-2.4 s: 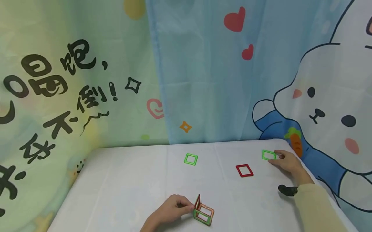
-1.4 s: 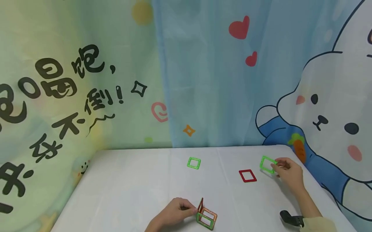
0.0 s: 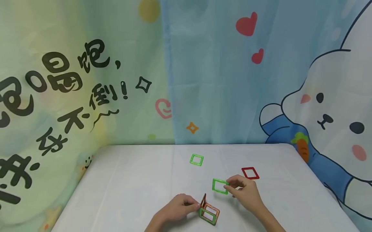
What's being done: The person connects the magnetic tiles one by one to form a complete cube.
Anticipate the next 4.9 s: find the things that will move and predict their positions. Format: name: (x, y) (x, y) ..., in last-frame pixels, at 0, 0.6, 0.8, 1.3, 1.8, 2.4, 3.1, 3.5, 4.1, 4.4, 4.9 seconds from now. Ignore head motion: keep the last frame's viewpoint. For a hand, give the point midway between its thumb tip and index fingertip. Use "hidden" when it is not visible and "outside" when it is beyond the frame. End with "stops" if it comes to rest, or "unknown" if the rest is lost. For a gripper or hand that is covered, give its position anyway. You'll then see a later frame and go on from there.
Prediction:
magnetic tile cube assembly: (209, 211) (208, 210) (208, 210) (209, 210) (209, 209) (209, 209) (208, 208) (206, 208) (205, 209) (204, 209) (201, 208)
green square magnetic tile: (220, 186) (216, 194) (215, 197) (212, 200) (212, 200) (210, 201) (207, 200) (203, 200) (201, 200) (200, 201) (196, 200)
left hand: (211, 200) (210, 200) (210, 200) (210, 200) (211, 200) (211, 202) (211, 195) (211, 198) (208, 200) (207, 201) (203, 201)
right hand: (234, 179) (231, 188) (230, 192) (228, 195) (226, 194) (224, 193) (221, 191) (220, 190) (222, 178) (218, 166) (212, 157)

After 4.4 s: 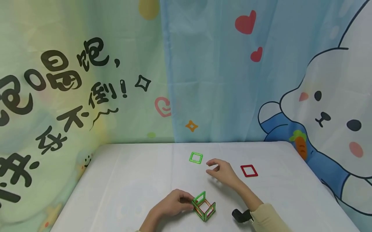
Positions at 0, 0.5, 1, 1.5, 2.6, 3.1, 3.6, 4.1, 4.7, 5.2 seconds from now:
green square magnetic tile: (196, 158) (196, 158) (196, 158) (198, 157) (200, 165) (202, 168) (209, 181) (210, 189) (207, 192) (207, 194)
right hand: (217, 164) (212, 155) (211, 154) (212, 154) (212, 160) (215, 163) (222, 175) (223, 182) (220, 185) (220, 186)

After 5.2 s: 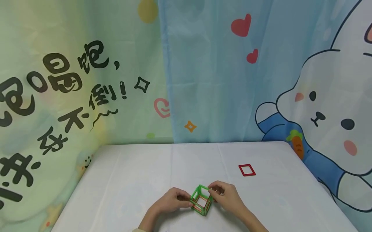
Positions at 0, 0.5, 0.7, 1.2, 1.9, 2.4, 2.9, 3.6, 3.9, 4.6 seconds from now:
green square magnetic tile: (205, 193) (204, 193) (205, 193) (204, 194) (200, 191) stops
right hand: (218, 185) (219, 186) (218, 185) (218, 186) (217, 184) (216, 183) (219, 183) (251, 162) (256, 162) (259, 165)

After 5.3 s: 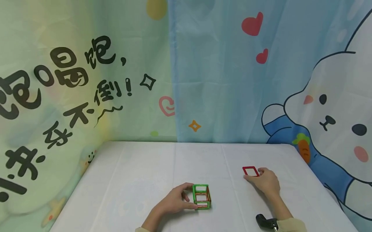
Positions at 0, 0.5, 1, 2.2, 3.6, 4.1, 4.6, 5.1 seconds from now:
red square magnetic tile: (251, 171) (251, 173) (243, 171) (221, 178) (210, 191) (208, 193) (207, 194) (205, 193)
right hand: (261, 170) (259, 170) (252, 169) (232, 175) (220, 186) (218, 187) (216, 187) (214, 187)

